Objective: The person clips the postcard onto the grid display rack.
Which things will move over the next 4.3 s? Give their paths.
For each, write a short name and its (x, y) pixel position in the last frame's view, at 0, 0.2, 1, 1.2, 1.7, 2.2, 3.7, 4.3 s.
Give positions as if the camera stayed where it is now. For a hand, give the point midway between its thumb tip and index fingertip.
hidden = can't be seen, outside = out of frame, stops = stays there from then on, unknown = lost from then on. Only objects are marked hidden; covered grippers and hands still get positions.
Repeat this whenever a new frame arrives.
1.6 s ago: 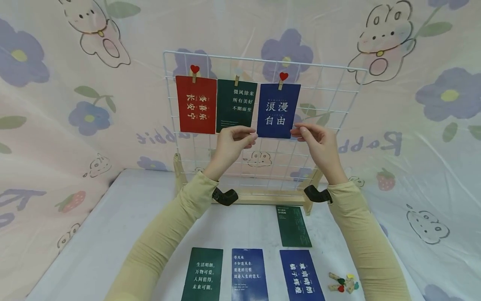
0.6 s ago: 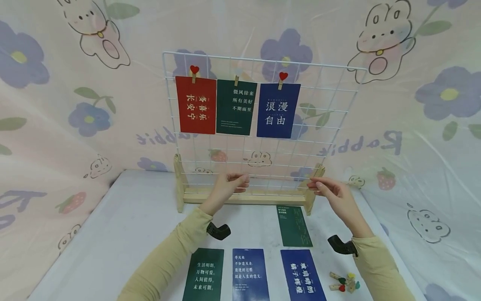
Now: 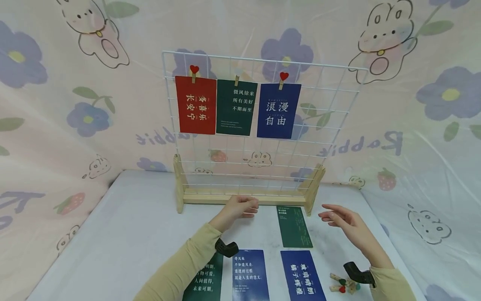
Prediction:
left hand: (260, 203) (264, 209) (272, 216) (274, 216) (281, 213) (284, 213) (283, 220) (278, 218)
right hand: (328, 210) (334, 219) (359, 252) (363, 259) (363, 271) (364, 271) (349, 277) (348, 276)

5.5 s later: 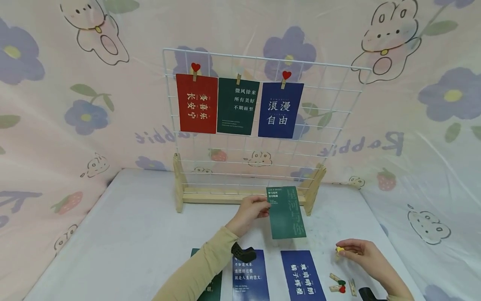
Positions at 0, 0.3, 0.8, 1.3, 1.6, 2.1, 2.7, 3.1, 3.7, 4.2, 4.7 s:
green postcard with large faint characters: (286, 212) (284, 205) (283, 197) (284, 187) (287, 181) (292, 170) (302, 154) (308, 141) (313, 130) (317, 122) (318, 117)
wooden clip with yellow heart: (340, 251) (333, 240) (332, 223) (336, 203) (334, 193) (331, 180) (332, 161) (335, 142) (337, 113) (341, 94) (340, 87)
left hand: (273, 203) (271, 197) (271, 188) (272, 178) (275, 172) (280, 162) (289, 145) (296, 133) (301, 120) (305, 113) (307, 108)
right hand: (341, 251) (335, 240) (335, 221) (340, 202) (338, 192) (336, 179) (336, 160) (339, 140) (344, 110) (348, 90) (348, 82)

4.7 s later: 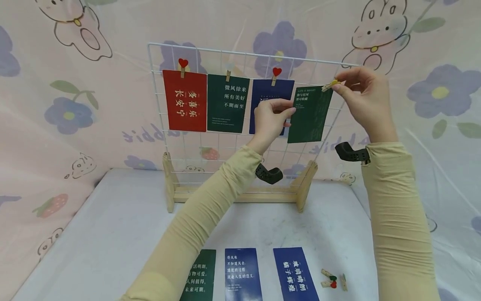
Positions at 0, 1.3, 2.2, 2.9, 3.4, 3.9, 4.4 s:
wooden clip with yellow heart: (331, 84) (321, 81) stops
left hand: (298, 105) (298, 101) (297, 107) (280, 136) (257, 170) (234, 193) (213, 210)
right hand: (339, 79) (328, 74) (334, 93) (328, 126) (321, 159) (320, 190) (317, 217)

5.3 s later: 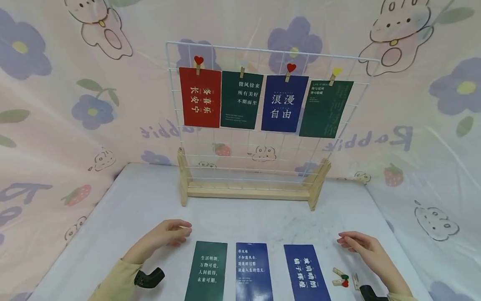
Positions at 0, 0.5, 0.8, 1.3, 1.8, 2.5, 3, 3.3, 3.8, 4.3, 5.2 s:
green postcard with four white text lines: (207, 271) (207, 271) (207, 271) (206, 272) (206, 272) (207, 270) (207, 269) (206, 267) (207, 265) (207, 261) (211, 240)
wooden clip with green heart: (343, 276) (343, 276) (343, 276) (343, 276) (343, 276) (343, 276) (343, 273) (343, 262) (337, 251) (327, 236) (312, 217)
left hand: (192, 231) (194, 242) (196, 244) (199, 247) (200, 248) (198, 245) (199, 244) (199, 241) (201, 239) (201, 237) (200, 218)
right hand: (344, 237) (353, 257) (353, 267) (352, 271) (351, 271) (351, 275) (350, 275) (351, 265) (343, 252) (332, 237) (317, 216)

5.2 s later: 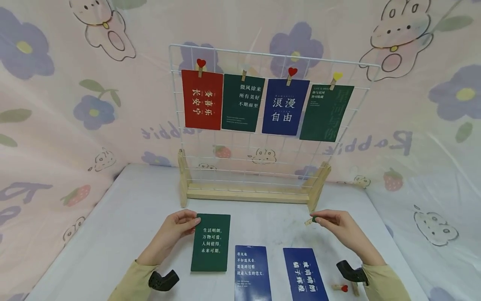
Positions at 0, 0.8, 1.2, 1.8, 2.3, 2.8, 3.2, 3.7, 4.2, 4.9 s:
green postcard with four white text lines: (211, 242) (213, 224) (211, 210) (211, 194) (212, 186) (213, 176) (214, 171) (216, 168) (217, 165) (217, 162)
wooden clip with green heart: (312, 220) (285, 204) (267, 191) (248, 175) (237, 159) (229, 151) (228, 148) (225, 145) (224, 143) (221, 143)
left hand: (200, 220) (202, 206) (198, 193) (198, 178) (199, 169) (200, 160) (201, 154) (204, 150) (205, 147) (204, 145)
right hand: (316, 219) (289, 200) (269, 189) (251, 174) (241, 156) (233, 148) (232, 144) (230, 141) (229, 139) (224, 139)

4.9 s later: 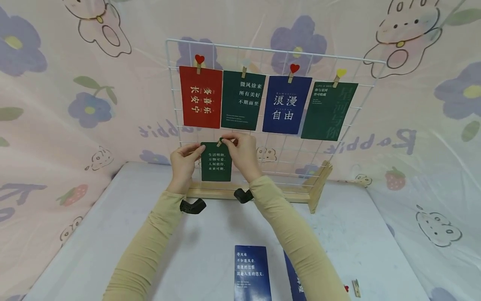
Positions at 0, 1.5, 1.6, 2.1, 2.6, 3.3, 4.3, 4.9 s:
left hand: (203, 144) (200, 150) (200, 152) (210, 168) (220, 185) (228, 215) (231, 233) (238, 246)
right hand: (223, 138) (237, 143) (240, 144) (257, 161) (275, 176) (317, 201) (357, 249) (364, 273)

